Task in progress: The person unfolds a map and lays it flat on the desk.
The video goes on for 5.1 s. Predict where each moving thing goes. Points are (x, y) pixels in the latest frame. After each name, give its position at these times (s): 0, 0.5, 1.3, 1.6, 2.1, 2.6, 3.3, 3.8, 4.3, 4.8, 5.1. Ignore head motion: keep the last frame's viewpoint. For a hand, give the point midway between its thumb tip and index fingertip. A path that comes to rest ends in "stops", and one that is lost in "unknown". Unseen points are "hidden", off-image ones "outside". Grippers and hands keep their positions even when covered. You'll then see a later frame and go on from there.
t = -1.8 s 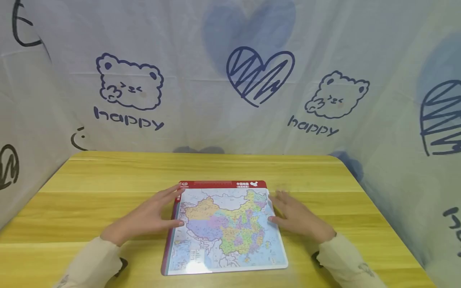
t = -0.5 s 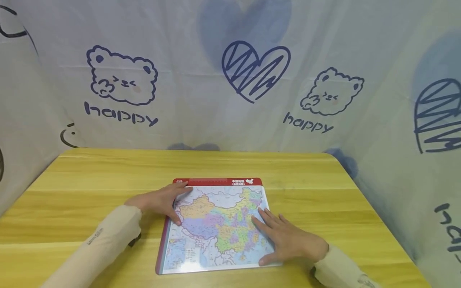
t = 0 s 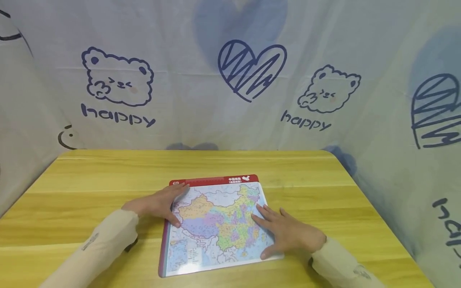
folding map of China: (218, 222) (219, 220) (219, 217) (219, 217) (222, 217) (227, 217) (230, 214) (227, 214) (220, 212) (214, 207) (210, 203)
left hand: (188, 201) (186, 202) (182, 199) (178, 206) (176, 219) (180, 230) (183, 224) (184, 225) (182, 227) (177, 221) (175, 217)
right hand: (252, 230) (255, 223) (262, 210) (262, 206) (259, 198) (257, 189) (252, 185) (245, 183) (234, 180) (225, 180) (218, 188)

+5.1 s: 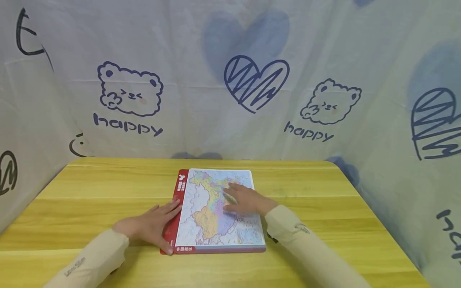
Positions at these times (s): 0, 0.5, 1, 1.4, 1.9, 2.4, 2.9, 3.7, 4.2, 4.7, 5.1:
folding map of China: (215, 210) (214, 209) (214, 210) (214, 210) (214, 210) (214, 209) (216, 208) (220, 207) (225, 204) (230, 202) (234, 200)
right hand: (222, 195) (209, 218) (206, 233) (206, 234) (206, 234) (209, 230) (215, 230) (220, 218) (229, 208) (239, 201) (247, 192)

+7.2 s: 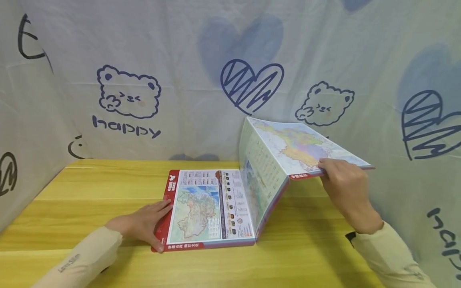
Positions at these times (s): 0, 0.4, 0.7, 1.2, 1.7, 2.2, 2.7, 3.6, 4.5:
folding map of China: (261, 183) (266, 183) (269, 182) (270, 186) (267, 191) (264, 194) (259, 196) (252, 198) (252, 200)
left hand: (172, 223) (170, 223) (168, 224) (159, 222) (150, 220) (145, 219) (138, 218) (134, 218) (133, 223)
right hand: (314, 163) (326, 163) (333, 164) (341, 171) (342, 181) (339, 189) (333, 196) (321, 213) (320, 226)

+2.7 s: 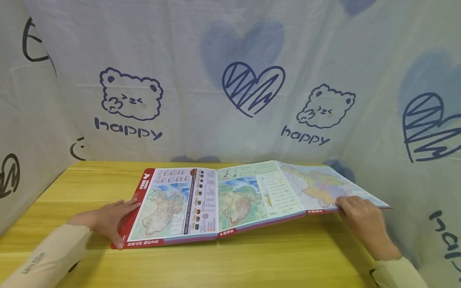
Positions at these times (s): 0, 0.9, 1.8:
right hand: (332, 200) (321, 216) (320, 229)

